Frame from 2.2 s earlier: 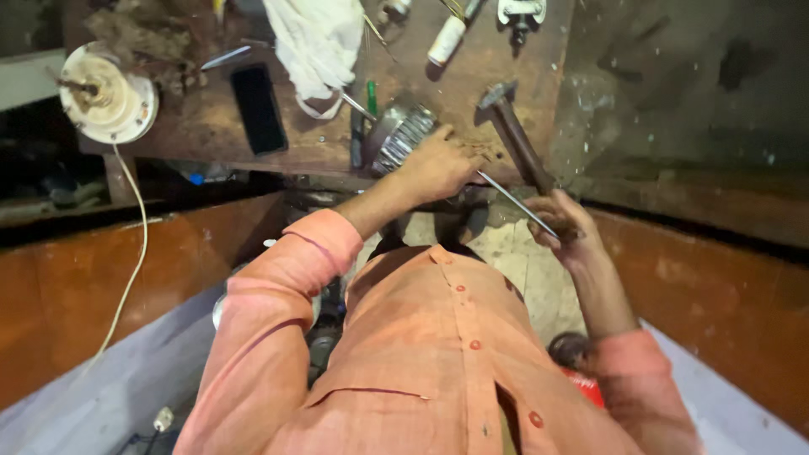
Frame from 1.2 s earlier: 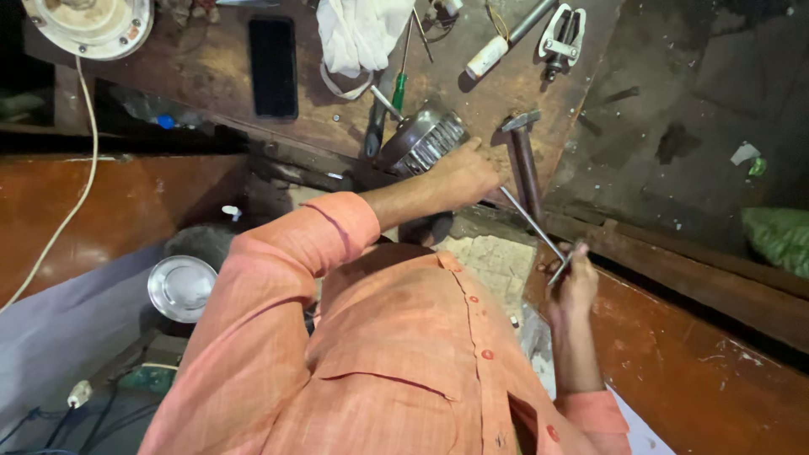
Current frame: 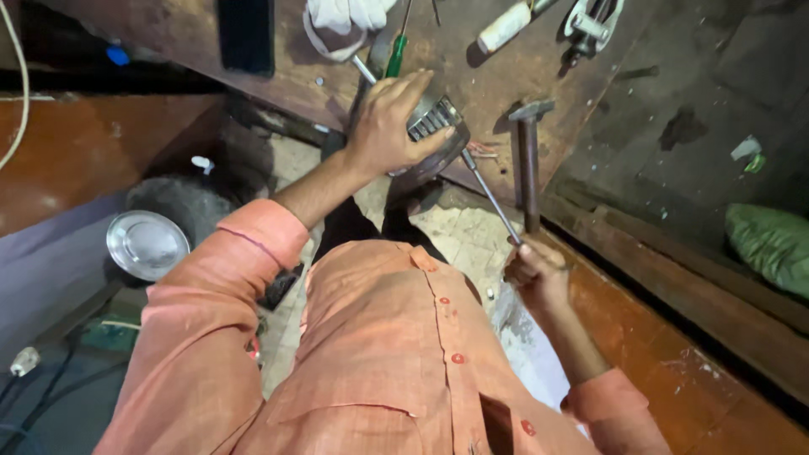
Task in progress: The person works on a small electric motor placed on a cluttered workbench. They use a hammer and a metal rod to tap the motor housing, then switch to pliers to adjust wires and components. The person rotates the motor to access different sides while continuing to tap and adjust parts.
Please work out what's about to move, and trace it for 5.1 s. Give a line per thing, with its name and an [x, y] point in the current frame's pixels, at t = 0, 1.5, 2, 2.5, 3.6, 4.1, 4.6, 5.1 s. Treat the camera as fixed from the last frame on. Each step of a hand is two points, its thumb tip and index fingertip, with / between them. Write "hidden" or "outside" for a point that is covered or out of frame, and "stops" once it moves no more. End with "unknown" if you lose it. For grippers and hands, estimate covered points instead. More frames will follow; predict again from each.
dark finned electric motor: [427, 129] [413, 128] [417, 117] [423, 106] [420, 111] [423, 119] [414, 124] [414, 124]
metal T-handle socket wrench: [492, 198] [464, 214] [470, 218] [444, 206] [444, 205] [435, 208] [439, 215] [441, 223]
left hand: [444, 132]/[423, 71] [445, 115]/[424, 51] [404, 122]/[363, 69] [400, 109]/[385, 82] [393, 117]/[376, 80] [394, 121]/[376, 83] [425, 177]/[436, 182] [429, 176]/[437, 186]
right hand: [525, 246]/[512, 243] [490, 257]/[491, 243] [491, 265]/[490, 251] [462, 252]/[467, 239] [469, 248]/[470, 235] [463, 237]/[466, 244] [489, 250]/[477, 238] [476, 271]/[477, 249]

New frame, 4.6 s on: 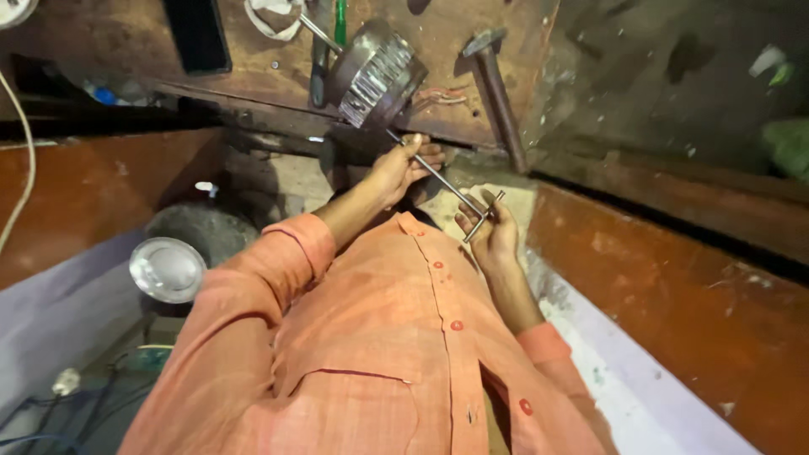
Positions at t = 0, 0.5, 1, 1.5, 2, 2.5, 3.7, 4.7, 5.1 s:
dark finned electric motor: [377, 77] [377, 77] [377, 77] [377, 77] [377, 77] [377, 77] [406, 75] [382, 72] [379, 75]
metal T-handle socket wrench: [439, 177] [443, 185] [448, 178] [447, 181] [439, 178] [422, 167] [456, 161] [441, 152] [434, 153]
left hand: [417, 140]/[430, 144] [424, 141]/[434, 150] [422, 137]/[435, 148] [424, 140]/[432, 154] [421, 137]/[426, 149] [369, 116]/[308, 79] [439, 42]/outside [428, 35]/[402, 28] [427, 39]/[398, 28]
right hand: [497, 203]/[483, 193] [485, 226]/[482, 202] [499, 207]/[494, 196] [487, 216]/[479, 214] [486, 216]/[482, 210] [448, 208]/[456, 190] [470, 207]/[473, 196] [462, 194]/[466, 180] [464, 190]/[451, 192]

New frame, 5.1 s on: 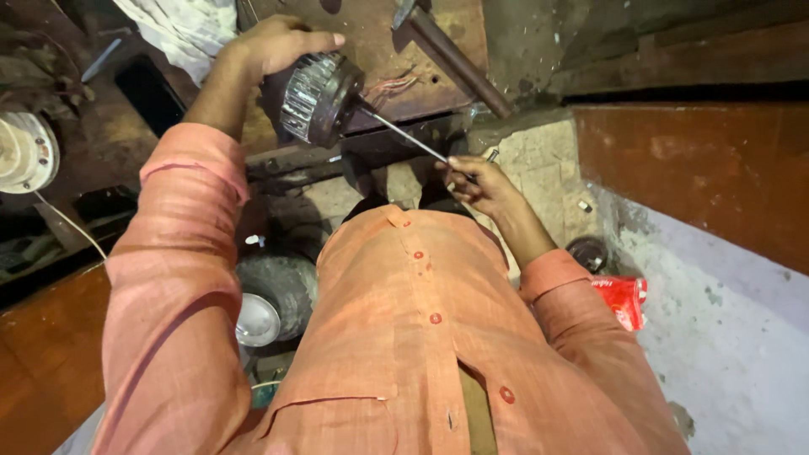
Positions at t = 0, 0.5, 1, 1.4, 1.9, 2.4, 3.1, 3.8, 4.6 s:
left hand: [339, 40]/[316, 42] [335, 44]/[315, 47] [336, 42]/[315, 47] [335, 43]/[316, 45] [323, 29]/[320, 50] [325, 41]/[316, 60] [325, 41]/[303, 39] [325, 43]/[301, 44] [317, 49]/[293, 48]
right hand: [454, 158]/[443, 166] [444, 179]/[441, 171] [438, 181]/[438, 167] [445, 180]/[442, 159] [441, 174]/[437, 154] [450, 158]/[445, 142] [458, 156]/[448, 158] [444, 166]/[441, 151] [452, 142]/[443, 152]

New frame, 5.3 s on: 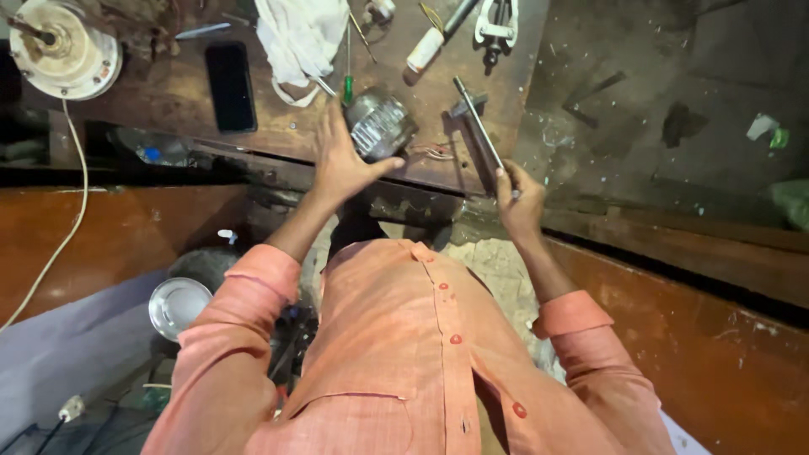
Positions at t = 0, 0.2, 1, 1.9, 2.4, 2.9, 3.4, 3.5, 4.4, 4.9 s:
dark finned electric motor: [377, 125] [380, 135] [422, 155] [376, 130] [379, 140] [457, 193] [529, 250] [538, 257] [502, 217] [477, 189]
metal T-handle socket wrench: [484, 135] [447, 129] [457, 133] stops
wooden-handled hammer: [479, 145] [479, 145] [479, 145] [500, 137] [496, 153] [543, 155] [665, 199] [682, 211] [736, 436] [615, 294]
left hand: [398, 165]/[334, 96] [405, 170]/[349, 101] [395, 186]/[381, 140] [415, 164]/[332, 134] [404, 164]/[338, 131] [455, 255]/[405, 153] [503, 323]/[493, 201] [510, 332]/[504, 208] [481, 267]/[469, 148] [471, 236]/[453, 132]
right hand: [500, 173]/[502, 165] [474, 168]/[475, 159] [467, 204]/[479, 158] [510, 169]/[528, 147] [495, 175]/[511, 161] [517, 196]/[517, 186] [566, 229]/[569, 215] [574, 242]/[580, 227] [659, 390]/[683, 390] [599, 315]/[603, 305]

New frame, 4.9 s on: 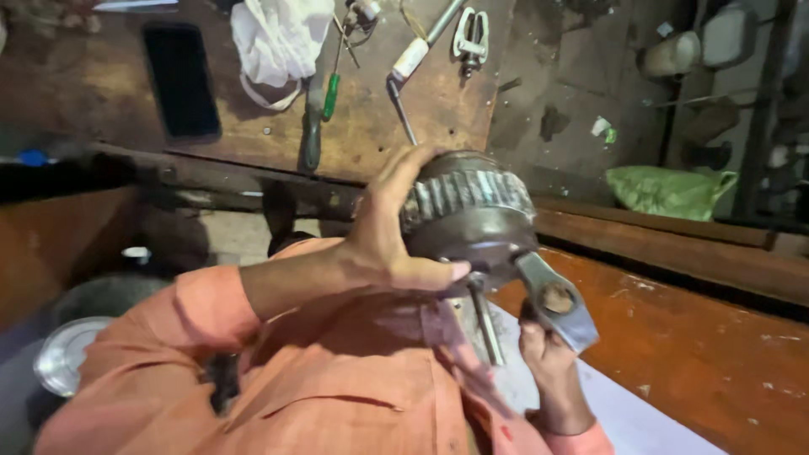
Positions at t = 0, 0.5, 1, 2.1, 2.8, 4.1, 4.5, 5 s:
dark finned electric motor: [466, 219] [471, 200] [450, 187] [418, 142] [422, 147] [393, 149] [409, 143] [411, 153]
wooden-handled hammer: [551, 313] [577, 378] [544, 346] [465, 179] stops
left hand: [456, 269]/[444, 149] [457, 271]/[450, 131] [448, 249]/[426, 124] [417, 186]/[413, 104] [412, 182]/[419, 102] [378, 181]/[333, 118] [404, 179]/[390, 102] [410, 183]/[381, 121]
right hand: [537, 332]/[536, 321] [563, 354]/[561, 323] [509, 306]/[512, 297] [412, 222]/[433, 208] [429, 205]/[415, 207] [397, 203]/[437, 130] [436, 194]/[446, 185] [428, 189]/[428, 186]

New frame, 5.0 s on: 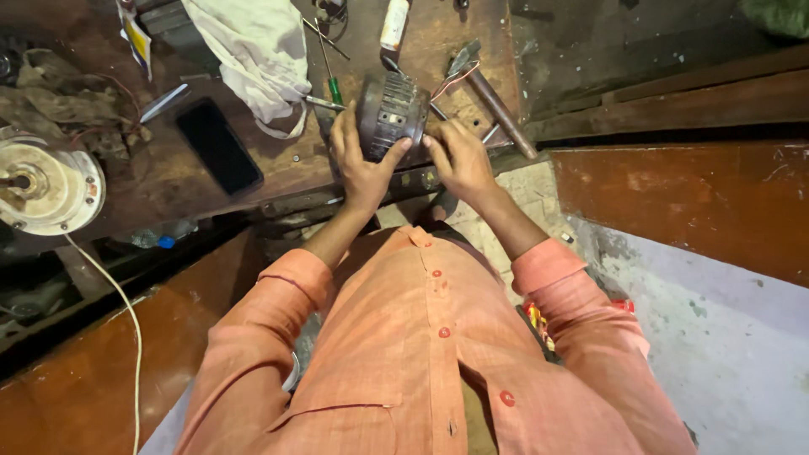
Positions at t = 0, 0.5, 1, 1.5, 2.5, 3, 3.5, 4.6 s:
dark finned electric motor: [393, 115] [391, 122] [386, 118] [385, 116] [373, 117] [370, 116] [368, 123] [370, 124]
metal T-handle socket wrench: [437, 111] [437, 111] [437, 111] [437, 111] [437, 111] [413, 97] [464, 183] [451, 170]
left hand: [407, 142]/[350, 104] [407, 146]/[351, 107] [401, 141]/[334, 106] [397, 143]/[341, 106] [345, 110]/[336, 81] [352, 124]/[306, 104] [398, 152]/[316, 116] [396, 156]/[324, 119]
right hand: [430, 138]/[433, 135] [429, 138]/[433, 137] [412, 173]/[417, 163] [411, 172]/[418, 167] [419, 130]/[417, 124] [450, 138]/[447, 125] [499, 219]/[494, 196] [497, 203]/[482, 189]

